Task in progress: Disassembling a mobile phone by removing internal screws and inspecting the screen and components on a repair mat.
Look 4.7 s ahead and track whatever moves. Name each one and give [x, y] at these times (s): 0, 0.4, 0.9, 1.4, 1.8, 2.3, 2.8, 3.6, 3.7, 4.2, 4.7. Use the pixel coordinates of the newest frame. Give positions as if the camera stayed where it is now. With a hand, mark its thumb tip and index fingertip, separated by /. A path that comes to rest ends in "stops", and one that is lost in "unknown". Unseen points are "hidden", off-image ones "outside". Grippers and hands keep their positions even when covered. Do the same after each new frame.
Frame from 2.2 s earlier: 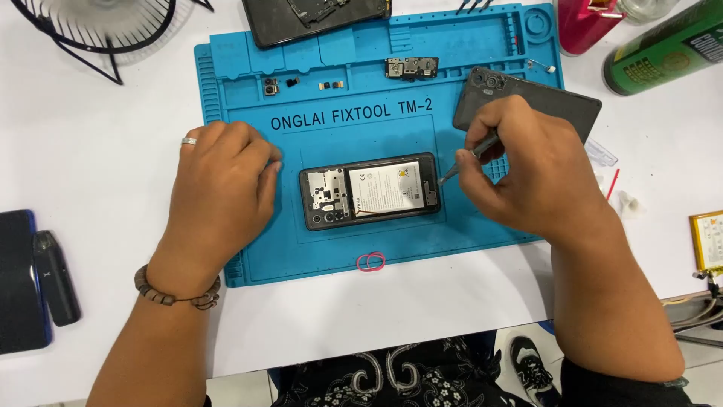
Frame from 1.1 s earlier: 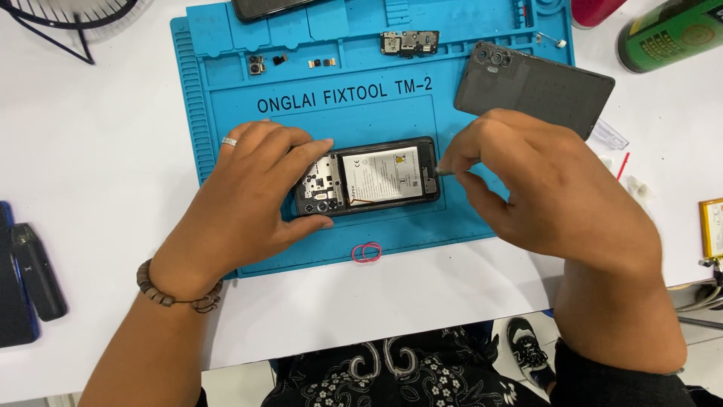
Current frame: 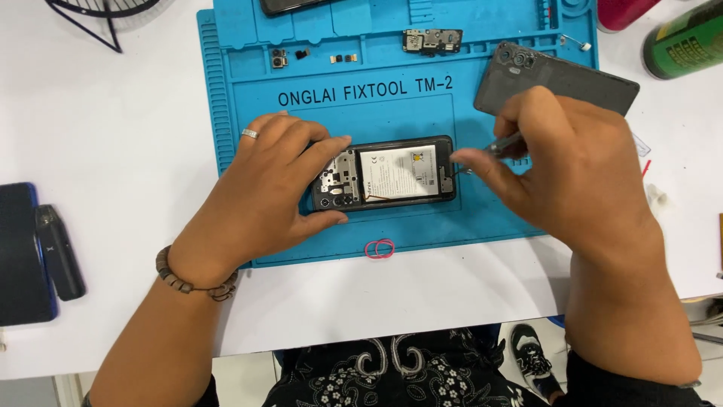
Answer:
silver precision screwdriver: [499, 147] [472, 169] [497, 152] [499, 147] [490, 159] [493, 156] [502, 149] [495, 153] [491, 159] [495, 150] [491, 151]
left hand: [344, 224]/[349, 142] [342, 223]/[343, 145] [341, 223]/[342, 143] [340, 225]/[344, 142] [341, 225]/[345, 142] [341, 225]/[346, 142] [340, 226]/[344, 142] [341, 225]/[345, 143] [341, 225]/[345, 143] [341, 225]/[345, 143] [368, 217]/[362, 174]
right hand: [457, 157]/[515, 136] [499, 173]/[486, 166] [477, 157]/[508, 145] [458, 158]/[512, 134] [486, 169]/[489, 153] [493, 165]/[494, 148] [471, 146]/[516, 142] [493, 163]/[496, 146] [506, 173]/[493, 154] [484, 163]/[500, 140] [476, 166]/[535, 140]

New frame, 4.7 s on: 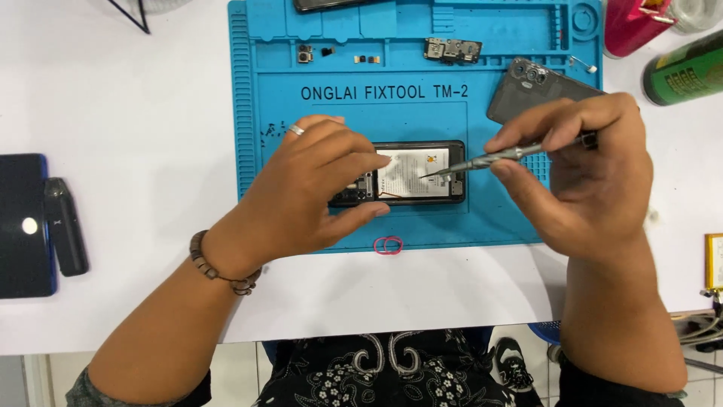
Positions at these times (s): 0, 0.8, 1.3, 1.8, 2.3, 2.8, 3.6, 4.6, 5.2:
silver precision screwdriver: [514, 153] [509, 168] [509, 169] [500, 192] [504, 183] [510, 177] [507, 181] [506, 173] [507, 172]
left hand: [388, 209]/[387, 167] [296, 143]/[291, 144] [340, 180]/[342, 137] [358, 218]/[370, 145] stops
right hand: [497, 166]/[558, 144] [507, 175]/[520, 159] [494, 176]/[512, 161] [496, 198]/[486, 186] [500, 171]/[511, 178] [467, 189]/[528, 173] [491, 177]/[517, 176] [472, 192]/[520, 159] [472, 202]/[519, 157]

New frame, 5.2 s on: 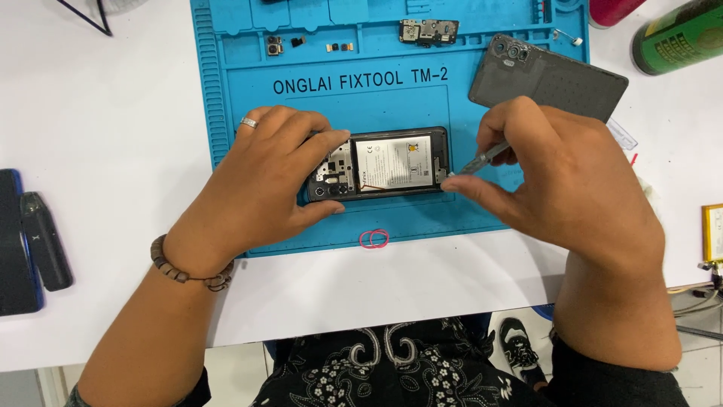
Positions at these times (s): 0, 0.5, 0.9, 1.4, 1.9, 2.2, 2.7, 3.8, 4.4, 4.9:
silver precision screwdriver: [486, 157] [480, 170] [488, 158] [488, 156] [502, 151] [456, 169] [486, 153] [448, 188] [454, 182] [480, 167]
left hand: [338, 214]/[345, 137] [337, 214]/[344, 137] [338, 213]/[345, 136] [338, 213]/[345, 138] [368, 214]/[364, 162] [375, 206]/[368, 201] [273, 134]/[264, 145] [306, 162]/[314, 119] [337, 214]/[346, 131] [338, 212]/[347, 131]
right hand: [453, 190]/[497, 141] [489, 178]/[472, 168] [475, 165]/[494, 151] [473, 167]/[497, 144] [482, 159]/[524, 136] [444, 183]/[485, 159] [479, 163]/[499, 139] [481, 184]/[458, 189] [464, 177]/[473, 181] [456, 162]/[488, 164]

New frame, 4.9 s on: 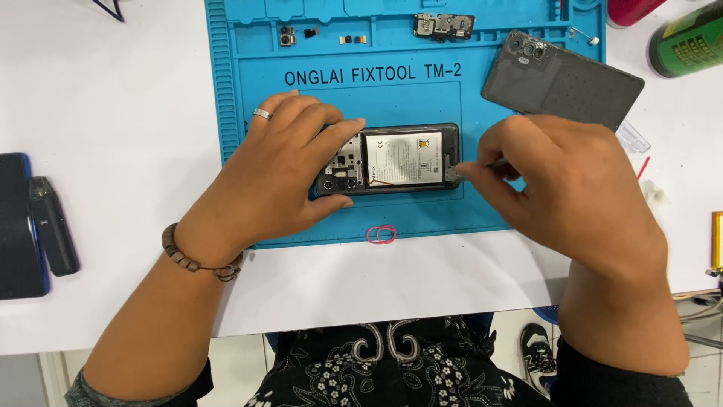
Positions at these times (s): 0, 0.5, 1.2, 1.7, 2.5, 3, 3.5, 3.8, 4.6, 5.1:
silver precision screwdriver: [495, 165] [493, 160] [495, 158] [486, 169] [496, 160] [494, 159] [492, 160] [491, 165] [502, 165] [465, 163]
left hand: [348, 207]/[361, 125] [348, 208]/[361, 126] [347, 207]/[360, 125] [347, 207]/[360, 127] [347, 207]/[360, 125] [347, 207]/[360, 125] [347, 207]/[360, 125] [347, 207]/[360, 126] [353, 210]/[361, 126] [384, 205]/[381, 188]
right hand: [470, 159]/[503, 162] [454, 184]/[503, 152] [456, 177]/[505, 146] [461, 195]/[477, 160] [459, 169]/[507, 151] [456, 181]/[503, 147] [463, 177]/[497, 150] [477, 167]/[492, 159] [494, 175]/[506, 154] [455, 176]/[496, 153]

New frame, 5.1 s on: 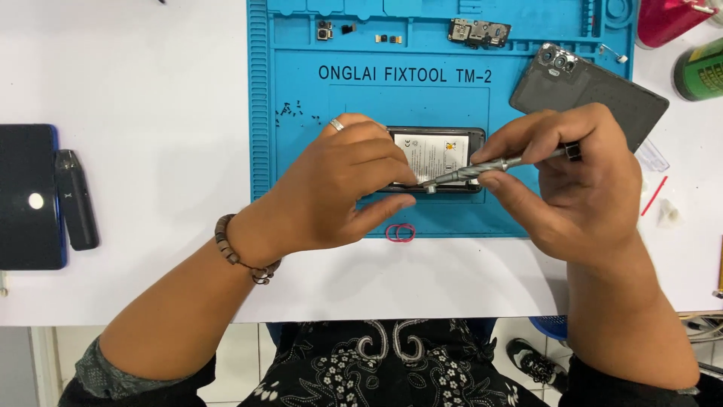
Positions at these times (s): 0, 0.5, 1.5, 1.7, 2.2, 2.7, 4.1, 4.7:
silver precision screwdriver: [500, 165] [546, 133] [532, 138] [527, 144] [527, 143] [518, 151] [520, 149] [523, 146]
left hand: [414, 201]/[412, 184] [320, 126]/[306, 134] [373, 183]/[371, 124] [376, 204]/[390, 129] [372, 203]/[387, 128] [372, 202]/[387, 127] [370, 204]/[388, 126] [377, 178]/[377, 108]
right hand: [488, 177]/[534, 157] [529, 131]/[569, 111] [503, 134]/[544, 125] [487, 138]/[541, 136] [500, 153]/[546, 135] [517, 158]/[527, 149] [532, 162]/[514, 142] [531, 156]/[524, 135]

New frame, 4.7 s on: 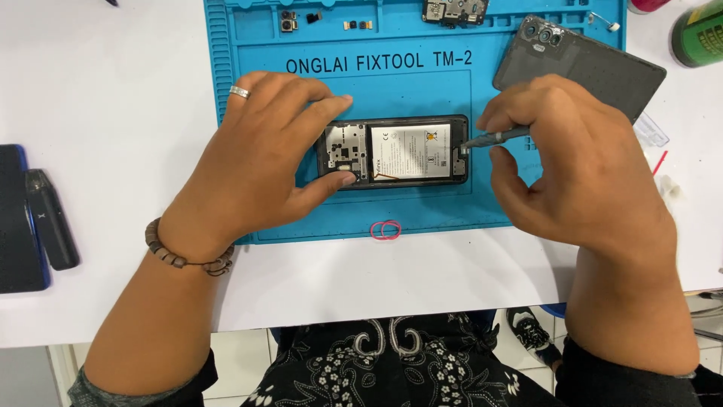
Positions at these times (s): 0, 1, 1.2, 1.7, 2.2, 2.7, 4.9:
silver precision screwdriver: [502, 136] [517, 125] [472, 150] [533, 83] [470, 82] [442, 83] [442, 83]
opened black phone with white battery: [393, 151] [392, 152] [392, 152] [392, 152] [392, 152] [392, 156] [427, 146]
left hand: [353, 178]/[345, 104] [318, 123]/[330, 113] [371, 191]/[369, 149] [294, 140]/[270, 151] [264, 157]/[243, 166] [344, 199]/[356, 125] unknown
right hand: [514, 144]/[502, 124] [496, 132]/[568, 111] [457, 163]/[514, 141] [512, 78]/[574, 83] [475, 91]/[484, 90] [436, 129]/[449, 100] [459, 154]/[438, 139]

